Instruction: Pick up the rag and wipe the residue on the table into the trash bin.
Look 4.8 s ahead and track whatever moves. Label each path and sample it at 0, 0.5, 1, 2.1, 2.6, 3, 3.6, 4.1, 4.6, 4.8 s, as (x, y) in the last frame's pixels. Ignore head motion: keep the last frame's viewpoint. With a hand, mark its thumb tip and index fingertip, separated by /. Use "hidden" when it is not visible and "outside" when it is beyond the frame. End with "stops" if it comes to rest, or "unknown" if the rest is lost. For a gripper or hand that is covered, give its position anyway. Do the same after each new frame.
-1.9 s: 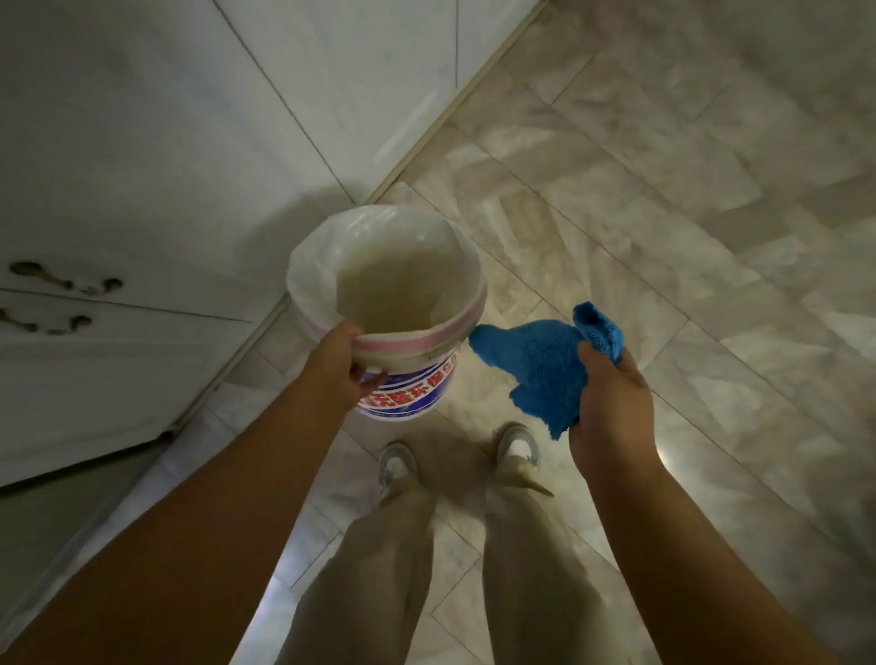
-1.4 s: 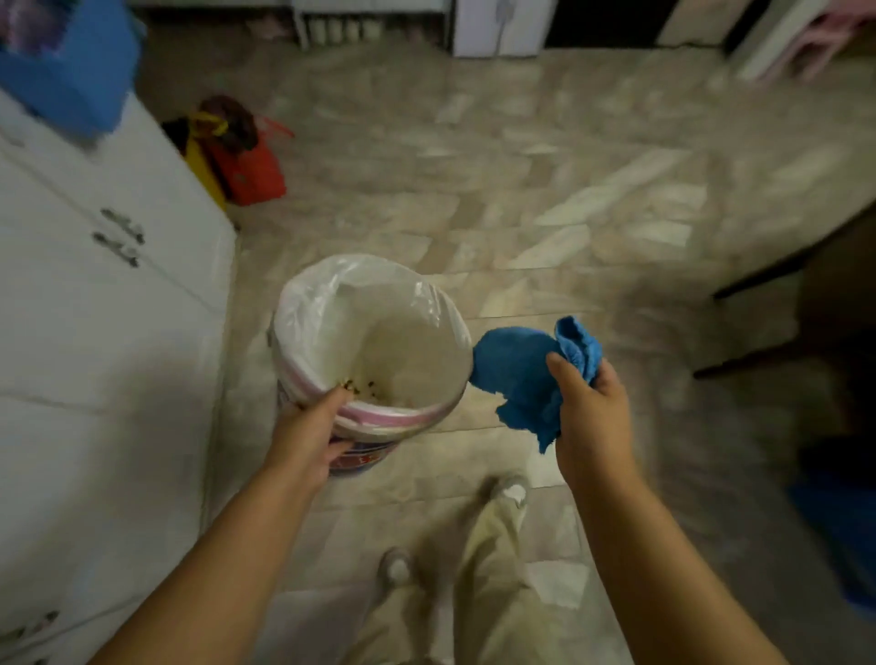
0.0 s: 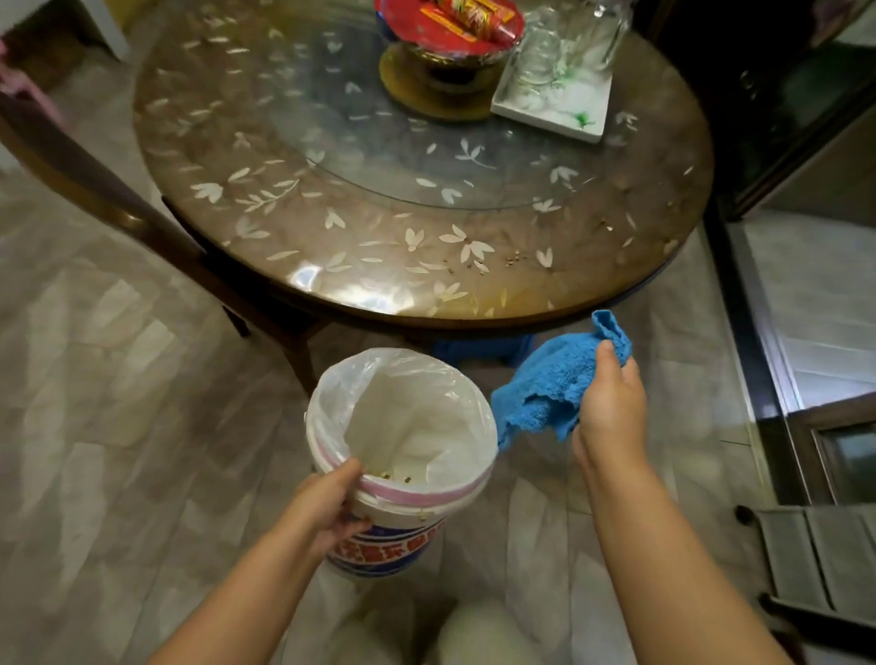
white trash bin with plastic liner: (400, 452) (449, 410) (468, 384) (450, 382) (444, 380) (437, 383) (415, 393) (424, 396) (435, 387) (433, 384)
blue rag: (558, 381) (575, 275) (561, 278) (513, 242) (488, 244) (434, 280) (440, 374) (459, 347) (504, 249) (514, 240)
left hand: (365, 464)/(359, 465) (419, 416)/(413, 421) (446, 394)/(454, 394) (430, 403)/(428, 405) (426, 404)/(428, 403) (418, 406)/(418, 404) (406, 415)/(404, 415) (412, 419)/(414, 421) (414, 406)/(412, 409) (412, 406)/(410, 406)
right hand: (607, 343)/(597, 336) (599, 253)/(617, 232) (547, 296)/(566, 260) (512, 259)/(504, 233) (493, 260)/(475, 240) (449, 291)/(422, 288) (441, 367)/(419, 370) (459, 328)/(454, 318) (495, 243)/(504, 221) (510, 229)/(521, 214)

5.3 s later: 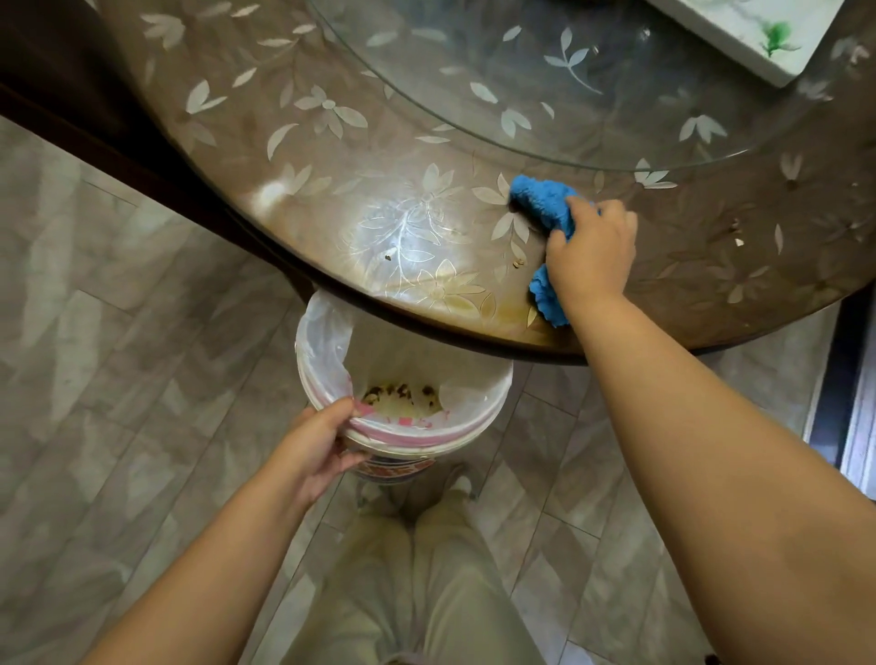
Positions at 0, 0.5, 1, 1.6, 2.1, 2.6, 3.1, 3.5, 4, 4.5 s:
white trash bin with plastic liner: (402, 389) (386, 383) (383, 385) (379, 385) (378, 382) (385, 386) (398, 392) (407, 405) (445, 427) (580, 440)
blue rag: (550, 233) (499, 243) (546, 225) (467, 235) (396, 232) (373, 316) (456, 267) (444, 326) (508, 377) (809, 299)
left hand: (364, 415)/(371, 408) (348, 413)/(353, 406) (348, 413)/(349, 405) (341, 414)/(346, 406) (342, 415)/(341, 407) (356, 414)/(357, 405) (365, 413)/(366, 408) (381, 430)/(378, 423) (409, 445)/(410, 437) (550, 460)/(539, 457)
right hand: (563, 226)/(576, 192) (510, 252)/(507, 257) (568, 235)/(560, 242) (492, 229)/(476, 207) (420, 247)/(392, 229) (402, 320)/(386, 318) (468, 282)/(459, 263) (466, 336)/(454, 307) (535, 345)/(513, 339) (850, 283)/(836, 259)

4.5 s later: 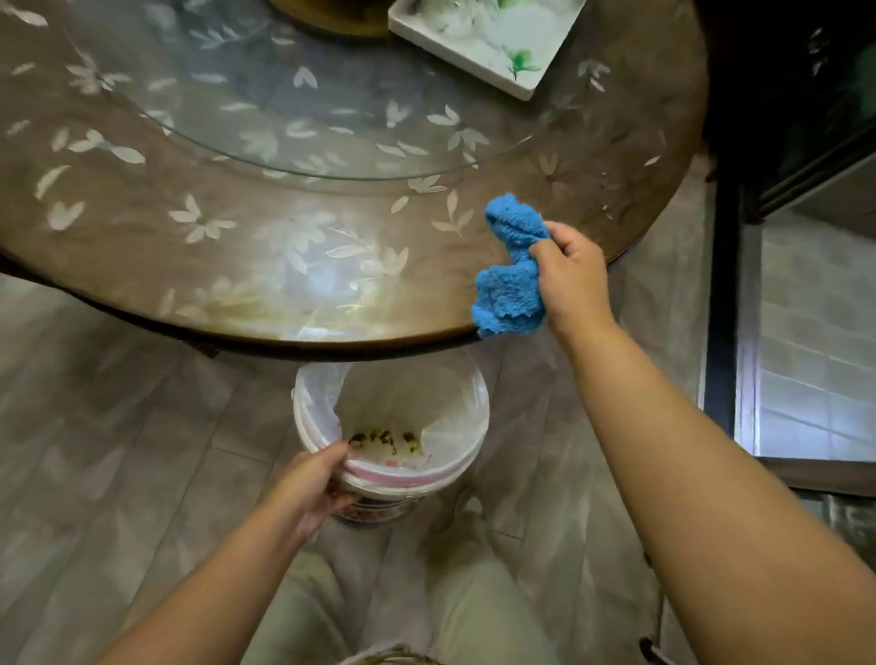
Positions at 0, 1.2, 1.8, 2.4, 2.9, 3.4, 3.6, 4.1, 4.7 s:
white trash bin with plastic liner: (390, 431) (470, 393) (458, 394) (465, 408) (507, 405) (539, 398) (536, 403) (543, 398) (575, 377)
blue rag: (511, 269) (510, 209) (482, 287) (485, 347) (534, 390) (579, 405) (583, 394) (601, 402) (670, 324)
left hand: (352, 454)/(356, 454) (444, 407)/(432, 412) (431, 409)/(431, 409) (447, 424)/(448, 427) (489, 428)/(474, 432) (516, 431)/(504, 436) (518, 436)/(498, 435) (512, 430)/(507, 428) (559, 396)/(556, 394)
right hand: (536, 251)/(518, 231) (523, 212)/(503, 197) (507, 298)/(480, 291) (509, 357)/(482, 350) (547, 376)/(539, 355) (598, 355)/(593, 365) (597, 389)/(597, 360) (622, 376)/(621, 392) (684, 291)/(656, 295)

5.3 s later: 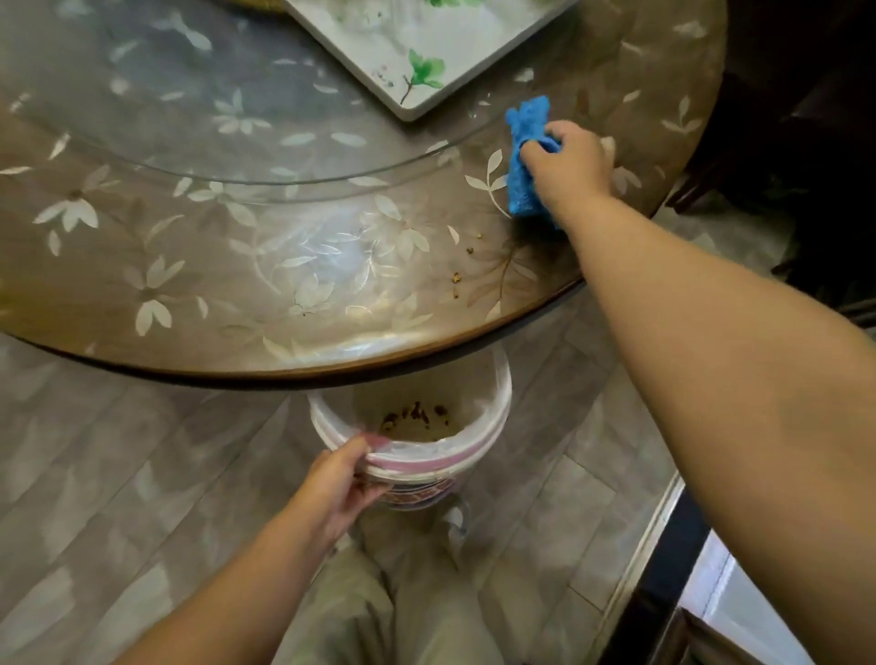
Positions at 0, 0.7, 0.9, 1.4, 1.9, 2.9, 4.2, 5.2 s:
white trash bin with plastic liner: (412, 426) (409, 433) (407, 432) (396, 441) (387, 448) (351, 464) (321, 455) (296, 456)
blue rag: (530, 156) (463, 198) (436, 238) (401, 326) (393, 416) (338, 415) (309, 256) (387, 255)
left hand: (380, 448)/(387, 443) (360, 464)/(365, 453) (357, 465)/(362, 455) (359, 461)/(360, 453) (345, 475)/(352, 466) (312, 499)/(318, 480) (276, 497)/(281, 479) (251, 486)/(265, 477)
right hand: (527, 148)/(535, 141) (479, 231)/(467, 197) (460, 277)/(442, 248) (433, 378)/(413, 345) (413, 430)/(394, 398) (361, 462)/(354, 419) (309, 286)/(322, 278) (405, 290)/(406, 260)

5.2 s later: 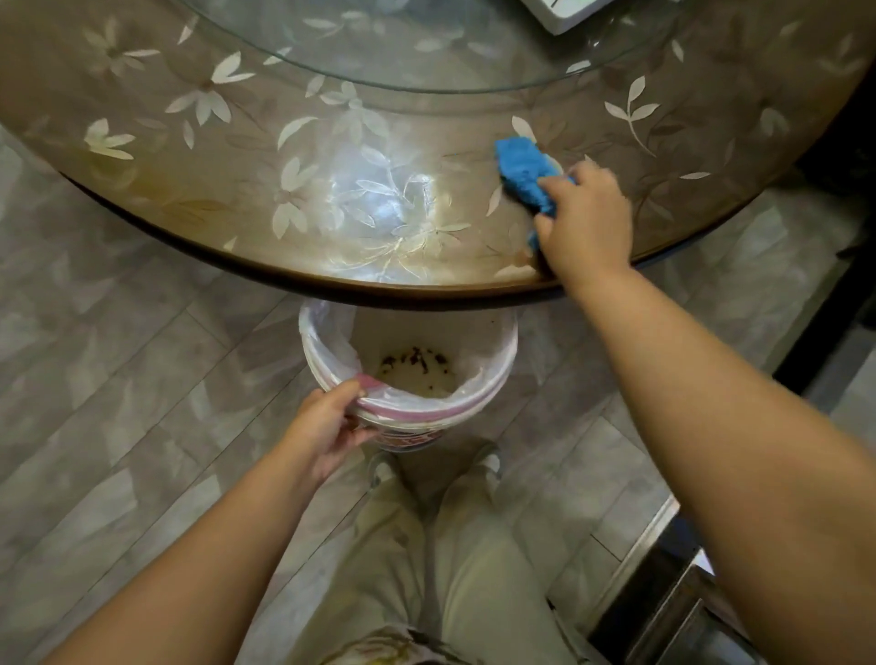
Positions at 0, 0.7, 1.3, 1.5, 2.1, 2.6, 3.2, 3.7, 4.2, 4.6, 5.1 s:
white trash bin with plastic liner: (408, 373) (337, 361) (326, 343) (305, 355) (382, 362) (442, 360) (438, 362) (399, 368) (446, 352) (458, 355) (394, 356)
blue rag: (527, 175) (263, 117) (365, 155) (230, 204) (692, 147) (548, 208) (722, 87) (449, 150) (770, 76) (731, 47) (436, 140)
left hand: (366, 395)/(378, 389) (324, 390)/(328, 382) (302, 377)/(305, 371) (296, 380)/(304, 376) (346, 387)/(359, 380) (409, 376)/(422, 369) (404, 383)/(418, 376) (362, 391)/(372, 385) (405, 363)/(422, 352) (415, 361)/(431, 356) (350, 383)/(361, 375)
right hand: (543, 214)/(544, 183) (264, 155)/(267, 140) (356, 192)/(363, 184) (251, 250)/(251, 227) (719, 170)/(728, 133) (562, 248)/(553, 226) (721, 99)/(725, 96) (472, 177)/(462, 155) (791, 10)/(813, 40) (708, 68)/(733, 48) (431, 184)/(439, 172)

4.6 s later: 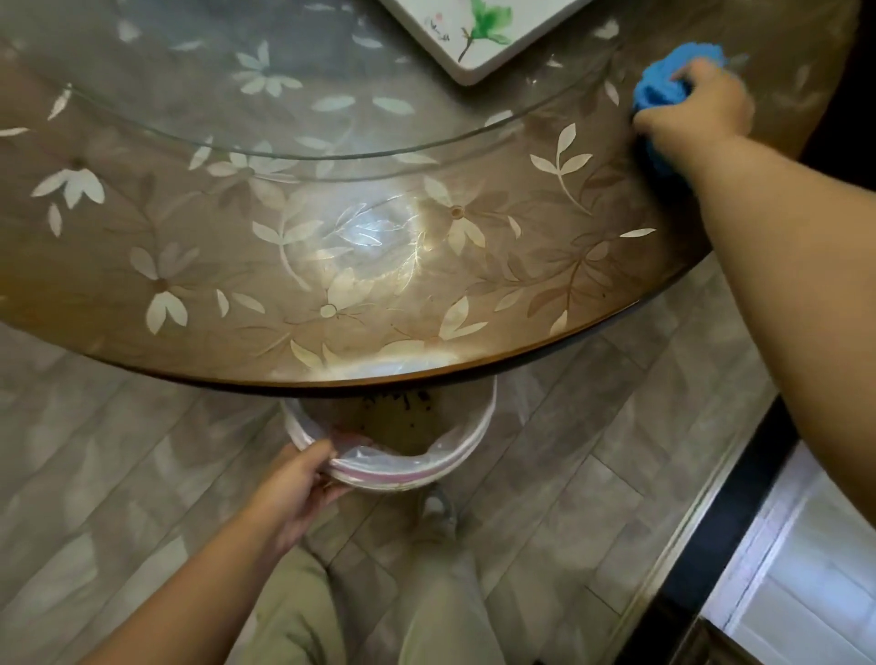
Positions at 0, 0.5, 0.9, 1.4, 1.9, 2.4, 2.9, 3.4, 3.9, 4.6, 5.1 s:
white trash bin with plastic liner: (391, 437) (314, 446) (226, 455) (153, 437) (120, 432) (91, 427) (55, 418) (39, 436) outside outside outside
blue rag: (667, 91) (323, 220) (401, 216) (368, 180) (48, 245) (90, 196) outside outside outside outside outside
left hand: (339, 449)/(360, 440) (260, 484)/(276, 470) (170, 508)/(188, 491) (94, 494)/(113, 474) (65, 486)/(87, 464) (45, 492)/(58, 467) (20, 487)/(36, 466) (22, 507)/(45, 480) outside outside outside
right hand: (642, 114)/(670, 90) (320, 269)/(334, 252) (392, 253)/(408, 237) (350, 203)/(361, 200) (74, 238)/(69, 231) (85, 172)/(87, 179) outside outside outside outside outside

